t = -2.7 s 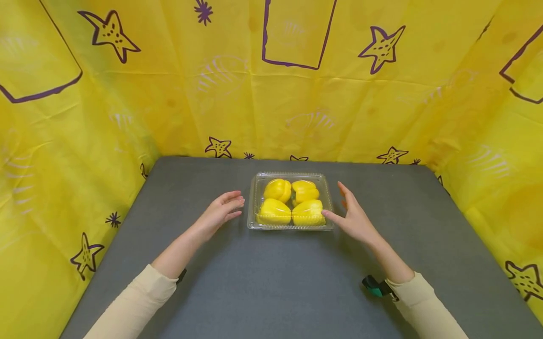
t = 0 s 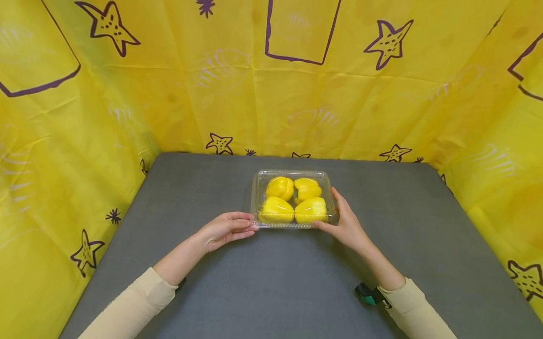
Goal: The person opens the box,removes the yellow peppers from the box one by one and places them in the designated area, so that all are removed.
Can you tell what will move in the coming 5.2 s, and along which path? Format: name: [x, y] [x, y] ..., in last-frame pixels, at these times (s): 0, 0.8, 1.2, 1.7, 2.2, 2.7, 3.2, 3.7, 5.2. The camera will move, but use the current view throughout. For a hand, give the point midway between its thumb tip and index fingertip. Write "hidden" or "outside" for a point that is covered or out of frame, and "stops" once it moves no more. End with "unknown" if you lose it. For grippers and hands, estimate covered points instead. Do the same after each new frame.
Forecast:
right hand: [321, 206] [320, 204] [307, 213] [273, 236] [267, 233] [267, 232] [270, 231] [264, 230] [256, 230]

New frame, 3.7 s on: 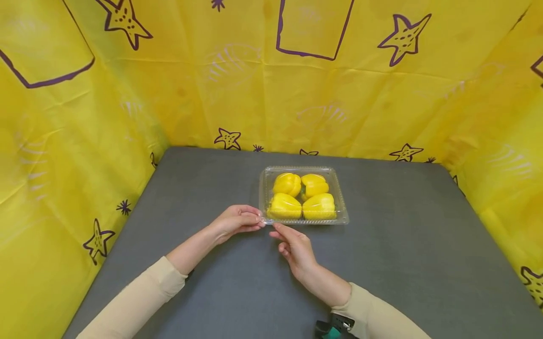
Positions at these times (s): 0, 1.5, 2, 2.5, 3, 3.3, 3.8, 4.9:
yellow bell pepper: [319, 207] [320, 205] [320, 204] [319, 203] [320, 202] [320, 202] [320, 202] [322, 197]

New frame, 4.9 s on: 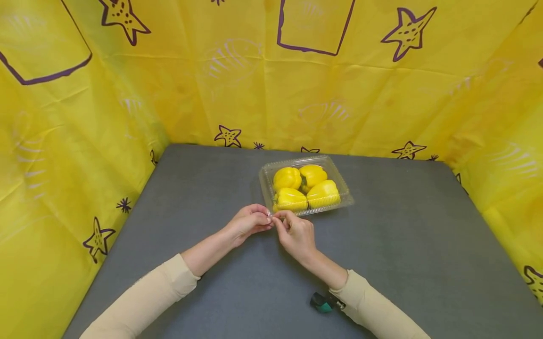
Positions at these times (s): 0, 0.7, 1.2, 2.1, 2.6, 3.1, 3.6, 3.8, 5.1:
yellow bell pepper: [323, 195] [321, 194] [322, 192] [323, 191] [323, 190] [323, 189] [323, 184] [323, 182] [313, 191]
left hand: [266, 219] [264, 219] [267, 218] [268, 214] [269, 214] [270, 214] [276, 212] [277, 213] [258, 214]
right hand: [270, 220] [268, 220] [271, 217] [272, 216] [270, 218] [272, 217] [279, 213] [281, 211] [336, 190]

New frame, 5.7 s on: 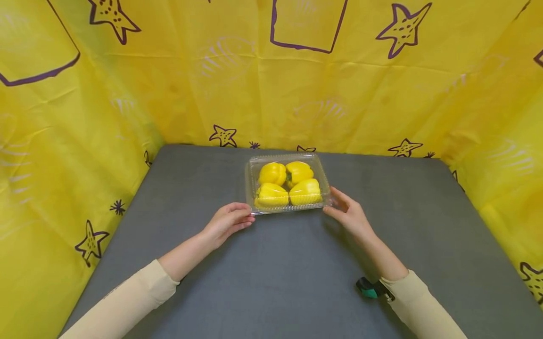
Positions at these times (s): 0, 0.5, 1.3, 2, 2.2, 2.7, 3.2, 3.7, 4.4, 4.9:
yellow bell pepper: [305, 192] [302, 195] [303, 195] [302, 194] [303, 194] [303, 197] [304, 204] [306, 213] stops
yellow bell pepper: [300, 172] [300, 175] [300, 174] [300, 173] [299, 173] [299, 176] [301, 181] [304, 188] stops
left hand: [247, 211] [247, 210] [246, 211] [246, 212] [246, 212] [247, 212] [246, 216] [245, 224] stops
right hand: [325, 198] [324, 204] [321, 201] [322, 200] [323, 200] [326, 201] [326, 207] [328, 218] [330, 210] [315, 212]

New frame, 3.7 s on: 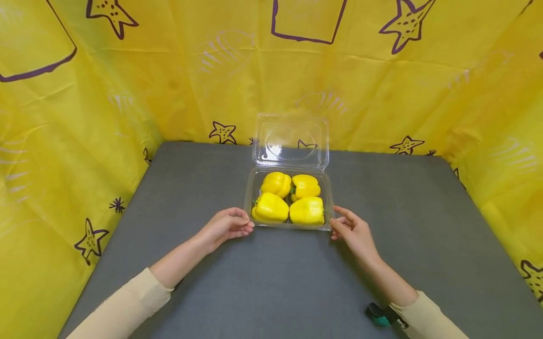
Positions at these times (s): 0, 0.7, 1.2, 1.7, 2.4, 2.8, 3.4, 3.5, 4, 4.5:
yellow bell pepper: [307, 211] [307, 214] [307, 214] [307, 214] [307, 213] [307, 213] [312, 207] [313, 205] [333, 191] [352, 182]
right hand: [329, 216] [331, 208] [316, 210] [312, 213] [312, 214] [312, 214] [320, 206] [322, 204] [341, 190] [364, 180]

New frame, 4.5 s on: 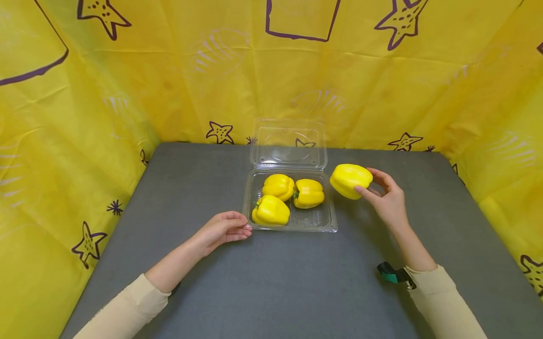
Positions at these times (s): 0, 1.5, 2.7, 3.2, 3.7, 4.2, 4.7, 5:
right hand: [362, 178] [362, 184] [358, 188] [362, 182] [357, 177] [333, 182] [316, 189] [310, 192]

